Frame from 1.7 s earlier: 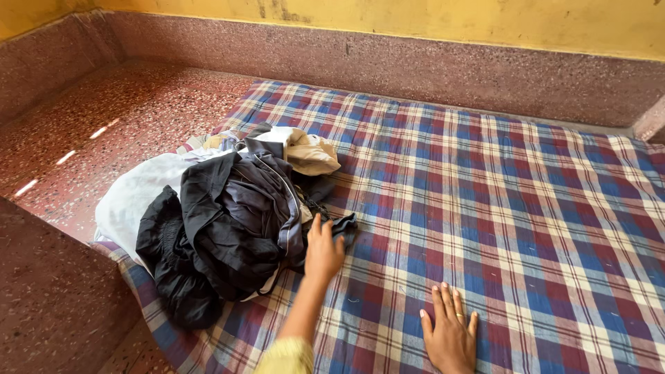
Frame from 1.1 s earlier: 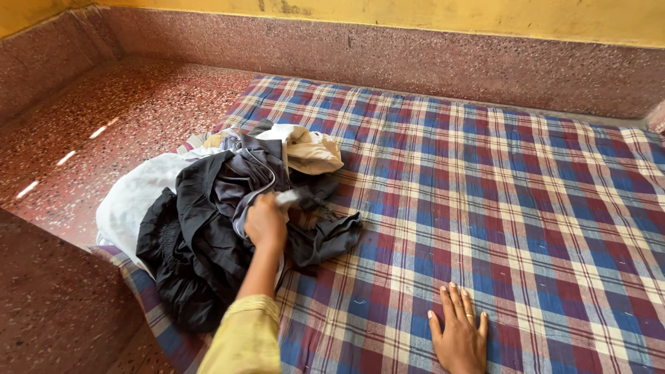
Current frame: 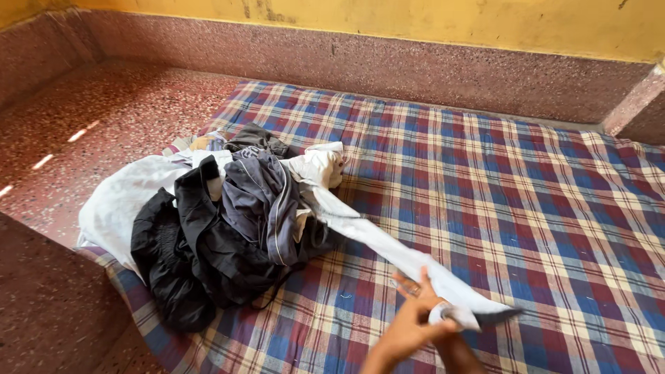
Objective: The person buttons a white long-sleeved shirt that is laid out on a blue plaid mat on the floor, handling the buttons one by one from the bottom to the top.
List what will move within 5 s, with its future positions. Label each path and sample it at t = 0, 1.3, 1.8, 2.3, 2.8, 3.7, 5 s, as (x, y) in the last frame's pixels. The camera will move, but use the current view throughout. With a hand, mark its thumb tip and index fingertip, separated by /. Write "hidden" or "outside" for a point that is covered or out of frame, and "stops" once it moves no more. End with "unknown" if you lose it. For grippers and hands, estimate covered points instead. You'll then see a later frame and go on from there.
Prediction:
white long-sleeved shirt: (364, 231) (403, 240) (411, 238) (441, 279) (453, 311) (474, 301) (459, 285)
dark purple-grey shorts with white piping: (260, 203) (235, 205) (232, 214) stops
slate blue-grey garment: (317, 231) (317, 231) (297, 191) (310, 226) stops
left hand: (454, 327)/(458, 321) (213, 186)/(195, 188) (278, 213)/(273, 202) (366, 259)/(357, 223) (361, 274)/(356, 270) (398, 212)/(393, 213) (371, 232)/(377, 233)
right hand: (430, 273)/(415, 262) (427, 250)/(430, 246) (496, 249)/(498, 244) (578, 308)/(582, 331) (601, 360)/(595, 347) (644, 332)/(638, 332) (535, 295)/(547, 292)

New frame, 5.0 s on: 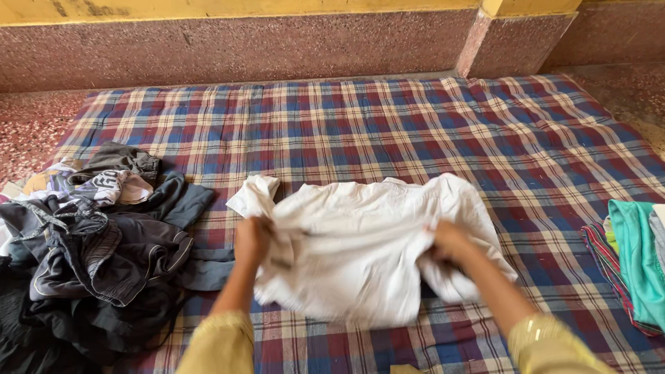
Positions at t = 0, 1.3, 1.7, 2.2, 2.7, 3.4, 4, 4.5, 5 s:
white long-sleeved shirt: (359, 247) (370, 246) (370, 247) (378, 263) (377, 268) (350, 183) (353, 189) (357, 196) (360, 219)
slate blue-grey garment: (192, 234) (192, 234) (192, 234) (192, 234) (192, 234) (192, 234) (188, 282) (187, 291) (187, 291)
left hand: (265, 225)/(272, 224) (307, 321)/(288, 334) (300, 264)/(293, 246) (262, 198)/(260, 203) (292, 235)/(286, 229) (286, 203)/(260, 186) (243, 281)/(230, 286) (282, 269)/(274, 269) (269, 315)/(269, 316)
right hand: (421, 234)/(431, 228) (474, 311)/(472, 308) (431, 248)/(436, 220) (466, 210)/(470, 199) (473, 246)/(459, 230) (452, 195)/(478, 175) (437, 258)/(450, 241) (457, 269)/(452, 244) (469, 299)/(460, 280)

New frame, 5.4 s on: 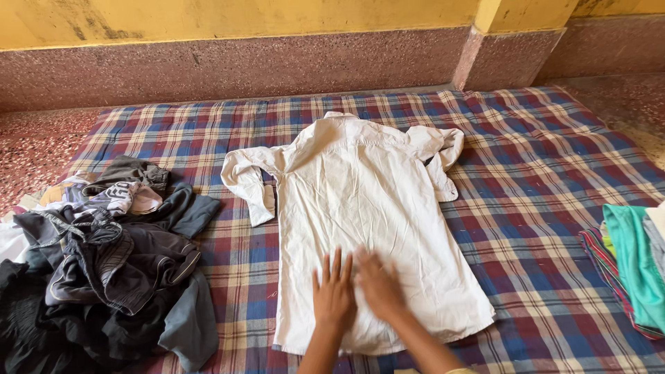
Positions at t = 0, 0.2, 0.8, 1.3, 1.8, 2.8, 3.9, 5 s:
white long-sleeved shirt: (362, 229) (362, 229) (362, 229) (362, 229) (362, 229) (360, 238) (365, 244) (365, 244)
left hand: (346, 284)/(344, 257) (351, 294)/(340, 266) (348, 292)/(337, 265) (319, 304)/(305, 279) (291, 302)/(279, 310) (272, 311)/(258, 283) (338, 283)/(329, 258) (276, 260)/(256, 246)
right hand: (359, 279)/(362, 255) (359, 292)/(360, 265) (385, 284)/(394, 259) (405, 295)/(412, 269) (439, 279)/(461, 262) (459, 295)/(467, 267) (416, 264)/(417, 241) (420, 243)/(431, 225)

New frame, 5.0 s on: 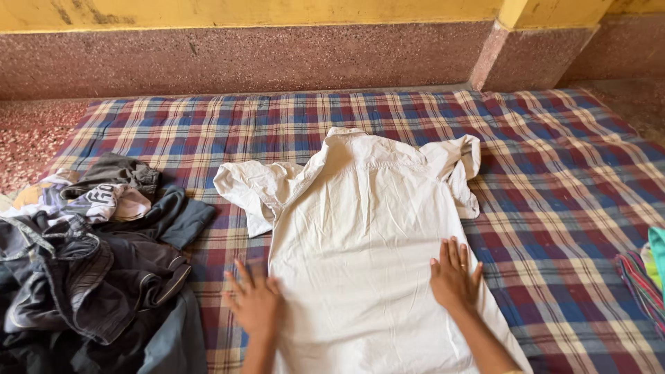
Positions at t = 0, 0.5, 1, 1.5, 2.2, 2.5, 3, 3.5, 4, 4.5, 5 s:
white long-sleeved shirt: (372, 260) (372, 260) (374, 259) (376, 299) (375, 308) stops
left hand: (273, 277)/(252, 259) (343, 248)/(335, 224) (287, 252)/(268, 235) (263, 324)/(267, 286) (368, 276)/(362, 247) (344, 276)/(328, 246) (328, 250)/(326, 233) (309, 260)/(305, 233) (350, 281)/(346, 254) (296, 275)/(294, 246) (284, 258)/(273, 238)
right hand: (435, 262)/(447, 241) (357, 238)/(356, 215) (457, 232)/(471, 214) (491, 307)/(487, 304) (367, 272)/(367, 246) (403, 270)/(409, 242) (372, 238)/(379, 214) (411, 248)/(416, 222) (362, 275)/(362, 248) (419, 260)/(424, 235) (396, 239)/(397, 243)

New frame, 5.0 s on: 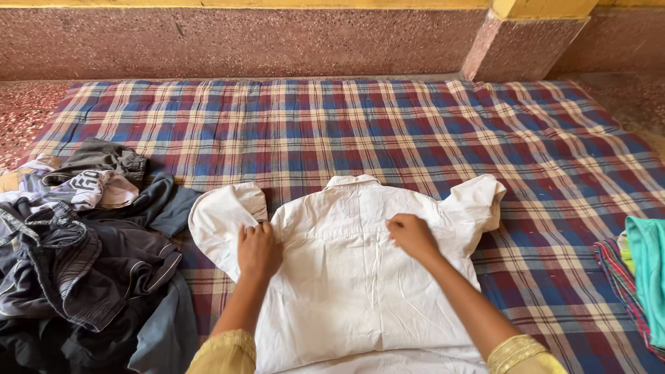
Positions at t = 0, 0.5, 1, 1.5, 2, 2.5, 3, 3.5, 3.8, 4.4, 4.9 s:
white long-sleeved shirt: (366, 291) (382, 309) (421, 302) (420, 252) (450, 160) (387, 161) (355, 222) (356, 228) (369, 272) (365, 259) (363, 243)
left hand: (278, 242)/(267, 222) (313, 234)/(315, 242) (365, 257)/(362, 245) (299, 157)/(305, 157) (292, 106)/outside (259, 102)/outside (282, 177)/(264, 155) (261, 251)/(256, 256) (265, 314)/(258, 319) (306, 197)/(308, 195) (308, 138)/(302, 104)
right hand: (389, 222)/(389, 226) (370, 249)/(364, 226) (488, 305)/(462, 258) (542, 139)/(555, 151) outside outside (444, 153)/(455, 153) (447, 225)/(440, 222) (487, 295)/(481, 284) (428, 193)/(446, 170) (462, 146)/(500, 121)

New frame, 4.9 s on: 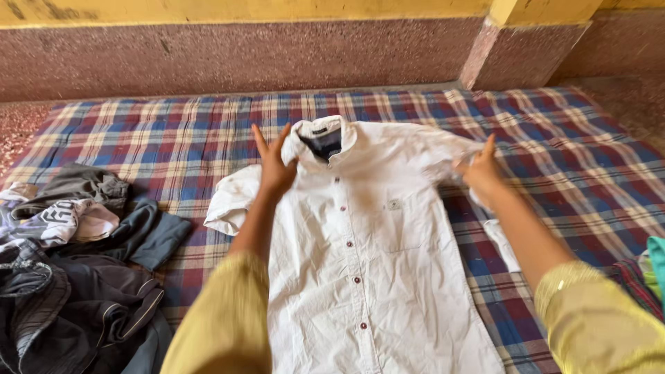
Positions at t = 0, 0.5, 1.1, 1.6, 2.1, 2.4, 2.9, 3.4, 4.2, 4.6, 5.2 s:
white long-sleeved shirt: (362, 260) (362, 260) (362, 260) (355, 282) (359, 291) (358, 305) stops
left hand: (297, 160)/(289, 126) (367, 336)/(354, 300) (289, 357)/(272, 325) outside/(230, 359) outside (317, 358)/(299, 319) outside/(335, 345) outside/(279, 351) outside outside outside
right hand: (457, 163)/(495, 136) (366, 337)/(370, 301) (443, 334)/(453, 301) (479, 357)/(465, 308) outside/(505, 348) (394, 337)/(403, 300) (386, 358)/(387, 322) (456, 335)/(462, 311) outside outside outside

